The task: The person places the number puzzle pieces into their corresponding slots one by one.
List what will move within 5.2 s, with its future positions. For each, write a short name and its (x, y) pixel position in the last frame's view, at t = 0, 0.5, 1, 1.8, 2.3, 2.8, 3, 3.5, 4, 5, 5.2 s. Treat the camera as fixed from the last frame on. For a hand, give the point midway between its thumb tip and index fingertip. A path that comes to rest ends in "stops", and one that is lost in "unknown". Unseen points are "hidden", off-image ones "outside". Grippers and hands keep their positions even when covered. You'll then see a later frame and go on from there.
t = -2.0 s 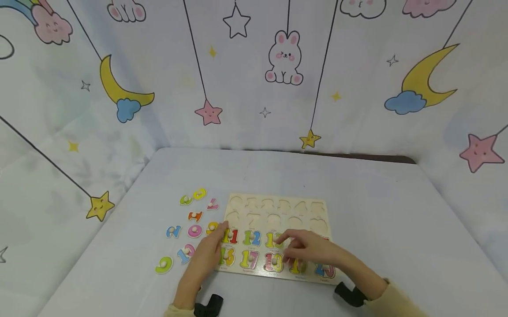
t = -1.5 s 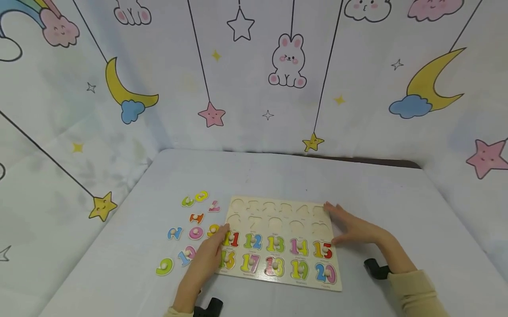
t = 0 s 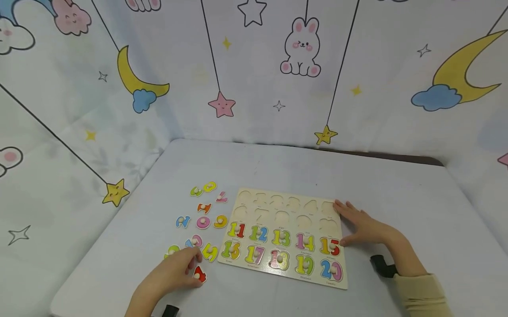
red number 4 piece: (199, 276) (206, 239) (283, 192) (314, 203) (313, 205) stops
green number 6 piece: (171, 252) (171, 252) (171, 252) (171, 252) (171, 252) (171, 252) (171, 252) (171, 252) (171, 252) (217, 216) (233, 211)
left hand: (203, 276) (214, 242) (288, 192) (318, 206) (322, 203) (313, 211) (312, 217) (290, 210) (183, 240) (217, 211) (231, 207)

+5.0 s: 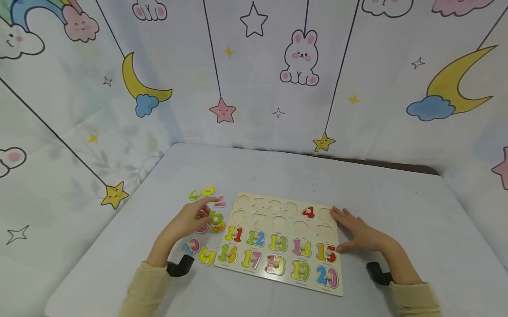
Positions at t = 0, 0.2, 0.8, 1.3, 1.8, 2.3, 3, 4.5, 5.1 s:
green number 6 piece: (216, 219) (232, 214) (238, 216) stops
blue and pink number 10 piece: (191, 246) (191, 246) (191, 246) (191, 246) (191, 246) (191, 245) (218, 220) (327, 233) (325, 232)
left hand: (216, 214) (230, 210) (241, 211) (240, 217) (228, 209) (193, 249) (223, 224) (325, 236) (231, 231)

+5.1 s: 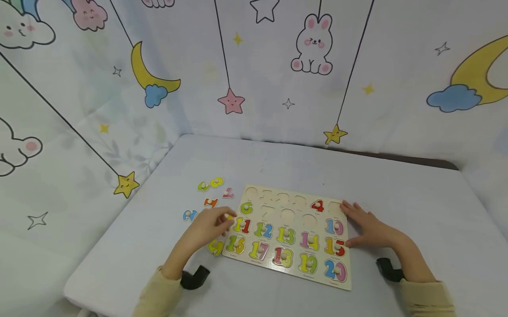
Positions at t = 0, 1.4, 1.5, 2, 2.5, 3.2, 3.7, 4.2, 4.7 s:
yellow number 5 piece: (216, 247) (340, 208) (341, 209) (340, 212) (335, 209) stops
pink number 0 piece: (209, 218) (209, 218) (209, 218) (209, 218) (209, 218) (210, 217) (212, 208) (252, 190) (251, 194)
left hand: (240, 224) (342, 205) (342, 205) (343, 209) (324, 203) (213, 213) (218, 205) (256, 188) (254, 191)

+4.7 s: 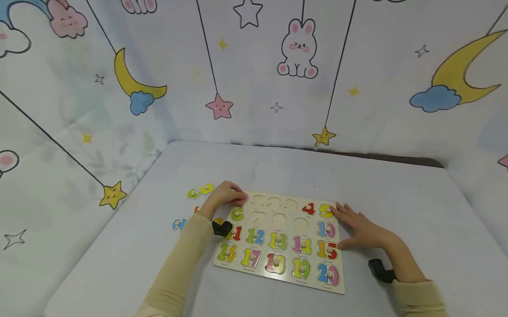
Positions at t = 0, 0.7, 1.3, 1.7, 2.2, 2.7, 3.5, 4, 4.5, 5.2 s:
blue number 2 piece: (179, 225) (179, 225) (179, 224) (181, 222) (183, 214) (242, 198) (275, 205) stops
left hand: (245, 196) (244, 192) (184, 216) (184, 218) (184, 214) (241, 195) (278, 202) (280, 203) unknown

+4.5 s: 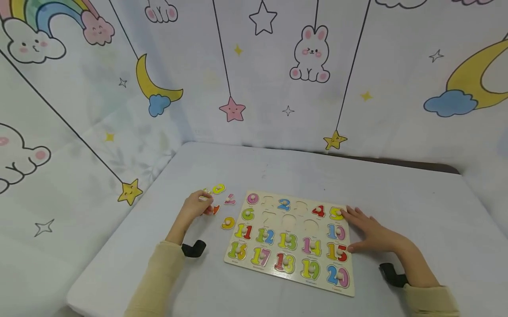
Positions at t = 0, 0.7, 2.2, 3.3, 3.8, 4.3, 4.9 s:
orange-red number 1 piece: (213, 210) (215, 209) (267, 202) stops
green number 3 piece: (206, 191) (206, 191) (206, 191) (208, 192) (248, 178) (285, 188) (290, 194)

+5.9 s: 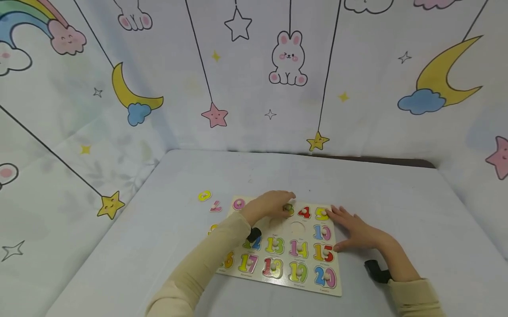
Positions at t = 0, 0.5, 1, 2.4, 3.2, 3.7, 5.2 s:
pink number 7 piece: (216, 207) (216, 207) (216, 207) (239, 193) (256, 219) stops
left hand: (295, 208) (291, 214) (262, 195) (239, 195) (261, 216) (259, 223) (217, 230)

